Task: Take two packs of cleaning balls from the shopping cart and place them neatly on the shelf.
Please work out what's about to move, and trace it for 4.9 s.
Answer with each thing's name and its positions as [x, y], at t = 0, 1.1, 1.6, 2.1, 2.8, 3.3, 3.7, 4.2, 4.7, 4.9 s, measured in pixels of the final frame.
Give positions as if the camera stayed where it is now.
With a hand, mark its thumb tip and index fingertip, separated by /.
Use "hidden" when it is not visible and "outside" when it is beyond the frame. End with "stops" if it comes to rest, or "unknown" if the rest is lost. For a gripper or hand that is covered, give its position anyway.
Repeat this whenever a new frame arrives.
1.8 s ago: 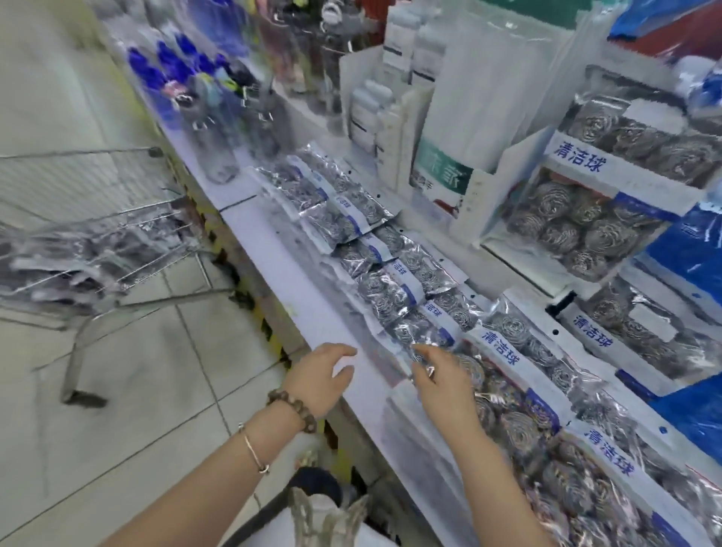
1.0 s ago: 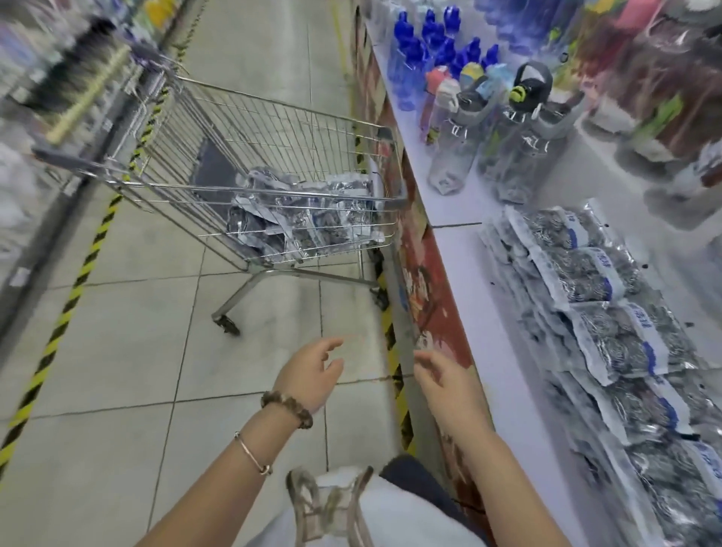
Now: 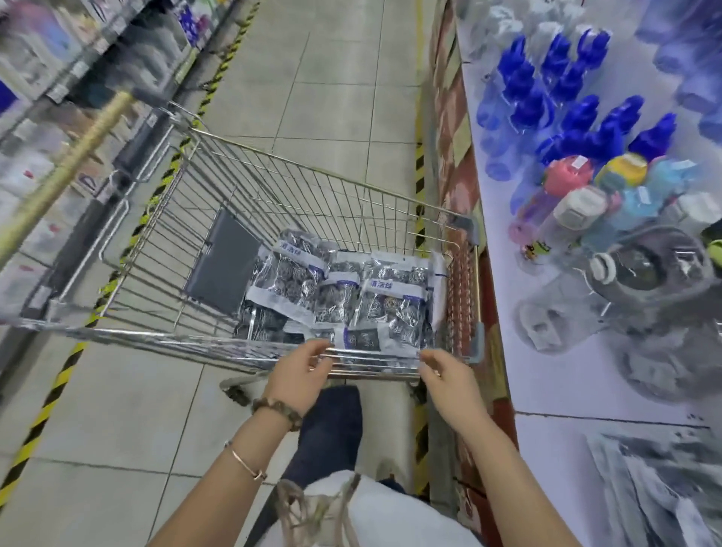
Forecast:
large pack of steel cleaning balls: [290, 274] [294, 269] [296, 267] [301, 248] [302, 222] [296, 210] [308, 209] [391, 264] [461, 463] outside
large pack of steel cleaning balls: [391, 302] [392, 295] [393, 297] [388, 272] [398, 238] [404, 230] [411, 247] [474, 374] outside outside
left hand: [329, 359]/[332, 344] [286, 273]/[262, 267] [290, 268]/[274, 273] [292, 251]/[281, 257] [290, 226]/[283, 235] [277, 215]/[272, 221] [281, 212]/[278, 215] [359, 249]/[346, 256] [437, 417]/[400, 405] outside
right hand: [420, 363]/[415, 348] [403, 303]/[419, 304] [393, 302]/[417, 313] [392, 275]/[410, 281] [410, 244]/[418, 247] [418, 242]/[420, 245] [426, 265]/[426, 275] [490, 428]/[471, 427] outside outside

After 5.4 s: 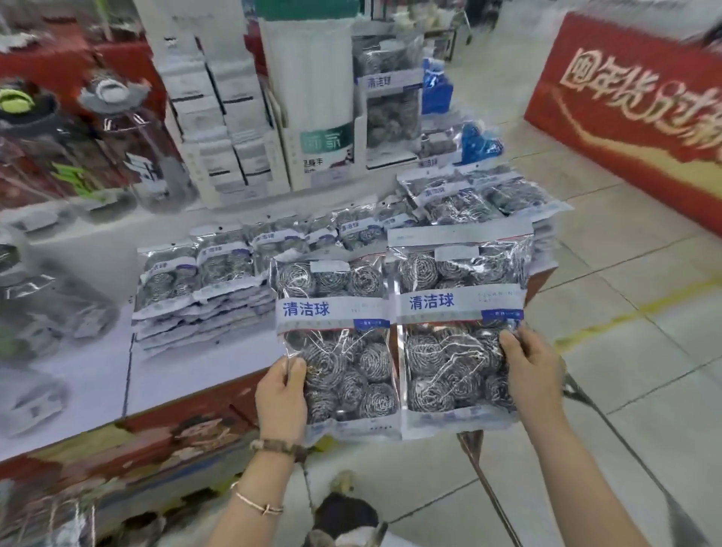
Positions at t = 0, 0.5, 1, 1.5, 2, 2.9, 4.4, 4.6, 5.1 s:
large pack of steel cleaning balls: [335, 344] [400, 258] [431, 210] [462, 193] [466, 188] [460, 195] stops
large pack of steel cleaning balls: [460, 327] [502, 268] [523, 239] [528, 194] [506, 202] [512, 199] [499, 192] stops
left hand: [299, 359]/[290, 384] [373, 261]/[371, 275] [406, 210]/[407, 217] [442, 191]/[447, 197] [449, 184]/[458, 189] [482, 180]/[459, 167] [468, 176]/[466, 175] [455, 194]/[455, 188] [429, 293]/[419, 286]
right hand: [503, 331]/[498, 338] [540, 255]/[535, 263] [561, 214]/[560, 229] [561, 159]/[566, 172] [532, 164]/[534, 172] [497, 178]/[496, 165] [496, 165]/[489, 166] [476, 173]/[467, 175] [426, 239]/[414, 246]

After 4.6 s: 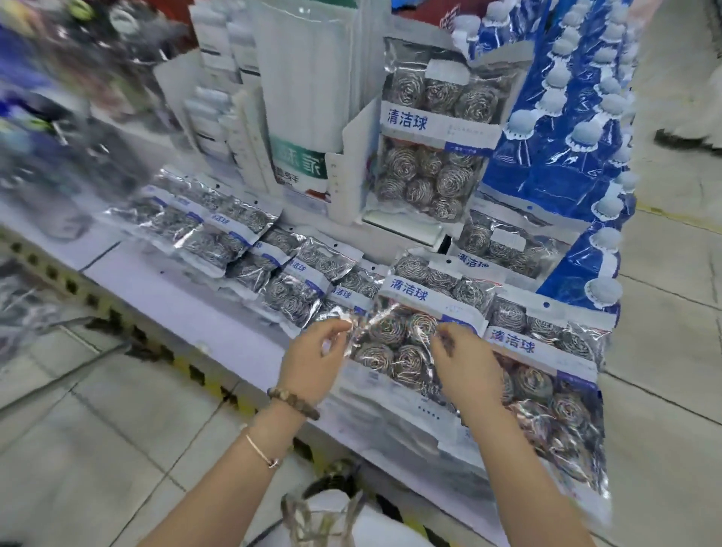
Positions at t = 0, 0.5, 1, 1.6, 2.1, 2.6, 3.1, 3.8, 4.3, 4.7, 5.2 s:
left hand: [343, 333]/[355, 325] [139, 410]/[147, 392] outside outside outside outside outside outside outside outside outside
right hand: [434, 331]/[434, 322] [238, 352]/[237, 345] [21, 374]/[29, 360] outside outside outside outside outside outside outside outside

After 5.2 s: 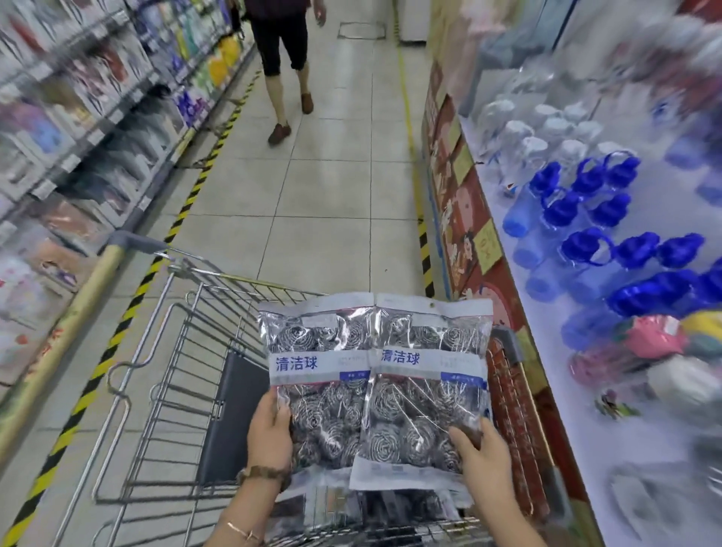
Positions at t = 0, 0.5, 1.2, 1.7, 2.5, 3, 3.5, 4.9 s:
large pack of steel cleaning balls: [319, 389] [365, 408] outside hidden hidden hidden hidden hidden
large pack of steel cleaning balls: [426, 392] [488, 488] outside hidden hidden hidden hidden hidden
left hand: [284, 404]/[289, 388] [324, 407]/[331, 397] outside unknown
right hand: [450, 431]/[452, 435] outside outside unknown

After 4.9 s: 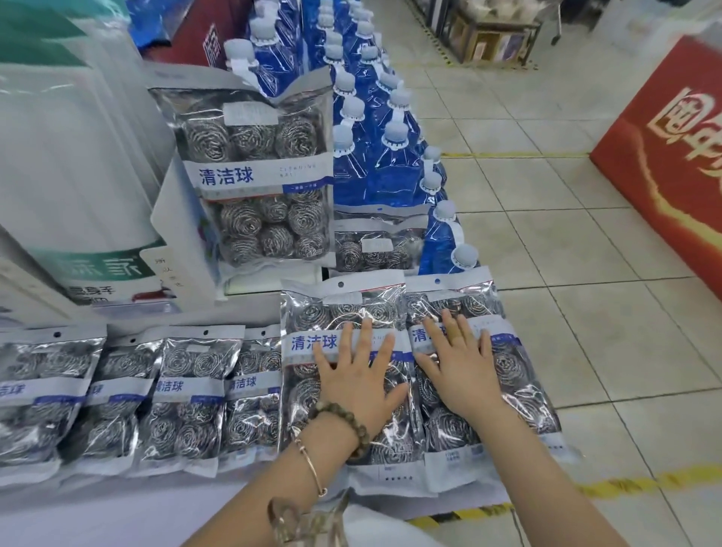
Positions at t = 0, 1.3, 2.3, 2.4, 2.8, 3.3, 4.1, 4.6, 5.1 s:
left hand: [410, 377]/[392, 327] [290, 422]/[284, 399] outside unknown
right hand: [416, 347]/[427, 313] [321, 400]/[309, 372] outside outside outside outside outside outside outside

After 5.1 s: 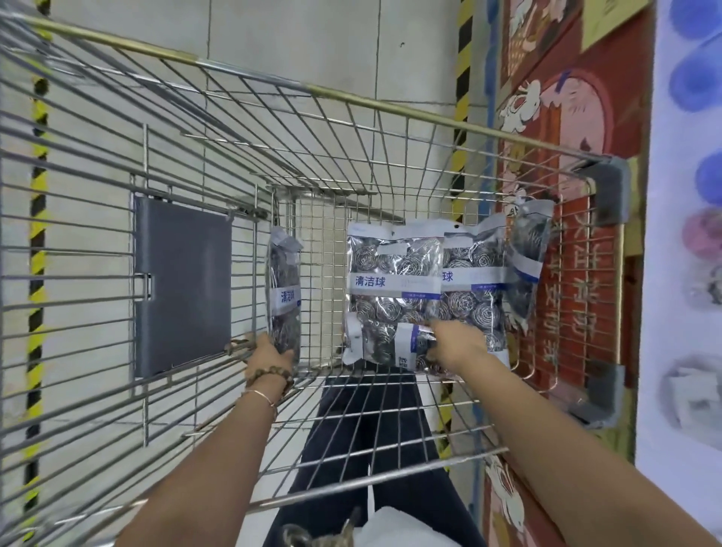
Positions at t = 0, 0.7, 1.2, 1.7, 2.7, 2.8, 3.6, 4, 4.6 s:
large pack of steel cleaning balls: [285, 299] [327, 275] [422, 241] [606, 388] outside outside outside outside outside
small pack of steel cleaning balls: [472, 289] [472, 309] [573, 335] [701, 536] outside outside outside outside hidden
left hand: [290, 353]/[273, 346] [299, 350]/[285, 314] [400, 323]/[395, 324] [648, 501]/[608, 485] outside outside outside outside outside
right hand: [429, 350]/[426, 321] [492, 348]/[521, 324] [607, 402]/[651, 387] outside outside outside outside outside outside

